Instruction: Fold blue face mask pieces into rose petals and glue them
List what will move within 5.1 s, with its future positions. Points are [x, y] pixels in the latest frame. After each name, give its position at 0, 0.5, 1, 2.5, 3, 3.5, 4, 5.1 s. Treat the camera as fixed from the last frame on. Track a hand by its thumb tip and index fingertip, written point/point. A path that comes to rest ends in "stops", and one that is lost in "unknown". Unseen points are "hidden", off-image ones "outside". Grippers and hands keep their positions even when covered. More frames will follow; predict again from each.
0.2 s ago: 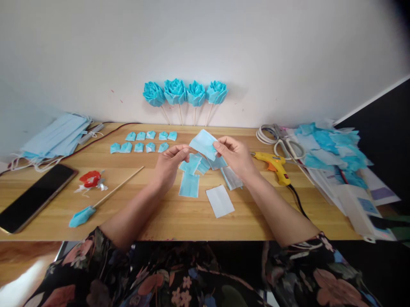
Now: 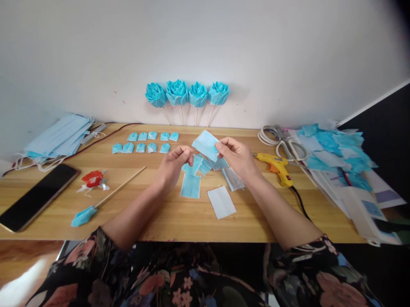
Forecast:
blue and white face mask piece: [207, 145] [206, 144] [207, 143] [199, 152] [204, 154] [199, 164] stops
left hand: [191, 149]/[191, 157] [186, 150]/[183, 167] [232, 226]/[227, 234] [202, 160]/[195, 175] [208, 167]/[201, 181] [201, 157]/[197, 159] [200, 153]/[192, 156] [203, 156]/[200, 159]
right hand: [215, 144]/[216, 150] [216, 143]/[216, 149] [216, 142]/[217, 149] [220, 139]/[209, 154] [212, 154]/[209, 138] [205, 160]/[201, 140] [216, 146]/[214, 153] [205, 154]/[206, 161]

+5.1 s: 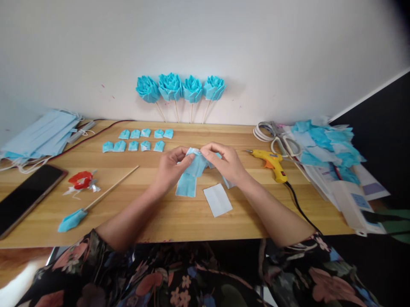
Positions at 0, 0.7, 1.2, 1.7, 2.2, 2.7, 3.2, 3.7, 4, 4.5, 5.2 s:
left hand: [198, 154]/[195, 157] [198, 158]/[193, 165] [192, 150]/[187, 157] [191, 151]/[187, 157] [186, 149]/[180, 156] [198, 155]/[193, 161] [194, 157]/[195, 163] [198, 157]/[195, 164] [198, 158]/[196, 165] [206, 166]/[200, 166] [202, 160]/[199, 161]
right hand: [201, 151]/[201, 158] [202, 149]/[206, 158] [220, 132]/[206, 144] [196, 155]/[208, 162] [199, 156]/[202, 162] [201, 153]/[202, 157] [205, 148]/[204, 154] [199, 157]/[201, 159] [201, 153]/[204, 157] [201, 154]/[204, 158] [212, 138]/[200, 141]

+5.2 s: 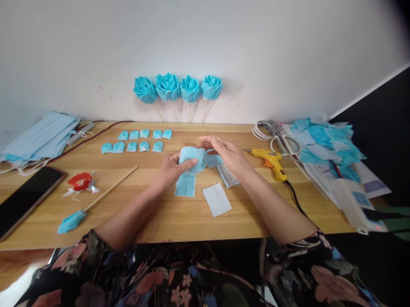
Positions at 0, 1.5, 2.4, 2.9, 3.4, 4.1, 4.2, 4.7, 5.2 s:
blue and white face mask piece: [192, 159] [191, 150] [186, 147] [182, 160] [184, 167] [180, 161] [179, 166] [188, 163] [197, 153]
left hand: [200, 160]/[197, 161] [186, 146]/[185, 147] [181, 142]/[180, 146] [192, 152]/[191, 146] [197, 156]/[197, 142] [189, 150]/[191, 140] [192, 152]/[194, 140] [196, 156]/[197, 151] [184, 148]/[183, 151]
right hand: [210, 138]/[198, 141] [197, 154]/[192, 147] [201, 156]/[192, 151] [197, 152]/[192, 150] [195, 158]/[192, 160] [202, 148]/[197, 147] [199, 152]/[193, 148] [197, 156]/[197, 158] [206, 146]/[206, 147]

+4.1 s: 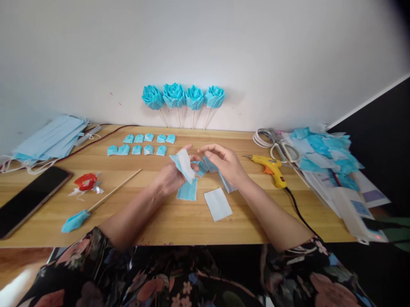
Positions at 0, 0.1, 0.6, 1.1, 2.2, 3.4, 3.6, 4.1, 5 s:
blue and white face mask piece: [183, 165] [182, 170] [191, 167] [199, 158] [202, 156] [200, 162] [198, 163] [199, 161] [195, 163]
left hand: [192, 154]/[193, 145] [195, 156]/[196, 145] [199, 161]/[199, 156] [188, 152]/[186, 155] [191, 155]/[191, 156] [195, 155]/[186, 137] [196, 160]/[190, 142] [191, 153]/[190, 143] [195, 158]/[186, 140]
right hand: [204, 153]/[200, 152] [202, 157]/[196, 153] [200, 161]/[199, 162] [209, 151]/[208, 152] [207, 148]/[209, 151] [202, 153]/[203, 155] [202, 155]/[201, 147] [205, 154]/[204, 139] [208, 150]/[201, 145]

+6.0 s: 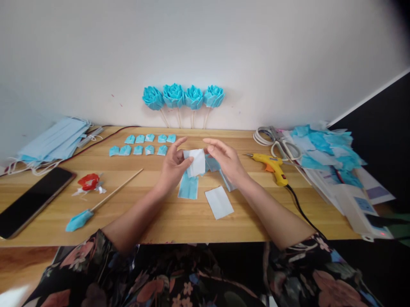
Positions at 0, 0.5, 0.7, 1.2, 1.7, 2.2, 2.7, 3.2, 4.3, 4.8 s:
blue and white face mask piece: [195, 162] [196, 165] [194, 163] [191, 157] [192, 153] [190, 151] [194, 150] [198, 154] [194, 160] [197, 161]
left hand: [195, 157]/[187, 138] [195, 156]/[185, 137] [192, 153]/[182, 136] [188, 149]/[175, 130] [188, 148]/[184, 134] [193, 156]/[184, 135] [193, 155]/[182, 135] [195, 158]/[185, 136] [195, 157]/[187, 135] [197, 158]/[189, 138]
right hand: [207, 147]/[203, 141] [203, 155]/[199, 142] [207, 149]/[204, 136] [199, 161]/[192, 149] [202, 158]/[195, 149] [206, 152]/[200, 142] [204, 158]/[197, 145] [205, 151]/[199, 147] [205, 152]/[200, 145] [204, 154]/[199, 143]

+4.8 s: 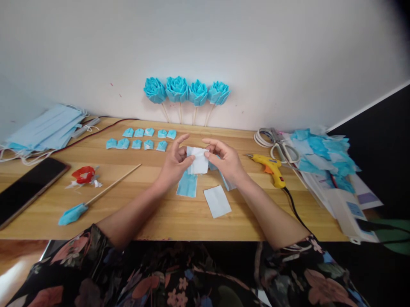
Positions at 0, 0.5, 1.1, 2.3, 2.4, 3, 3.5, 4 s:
blue and white face mask piece: [198, 159] [199, 161] [196, 160] [200, 157] [201, 158] [194, 151] stops
left hand: [198, 156]/[191, 135] [198, 155]/[190, 135] [195, 153]/[187, 133] [190, 146]/[189, 133] [200, 156]/[191, 134] [198, 156]/[189, 134] [192, 154]/[184, 132] [197, 152]/[187, 133]

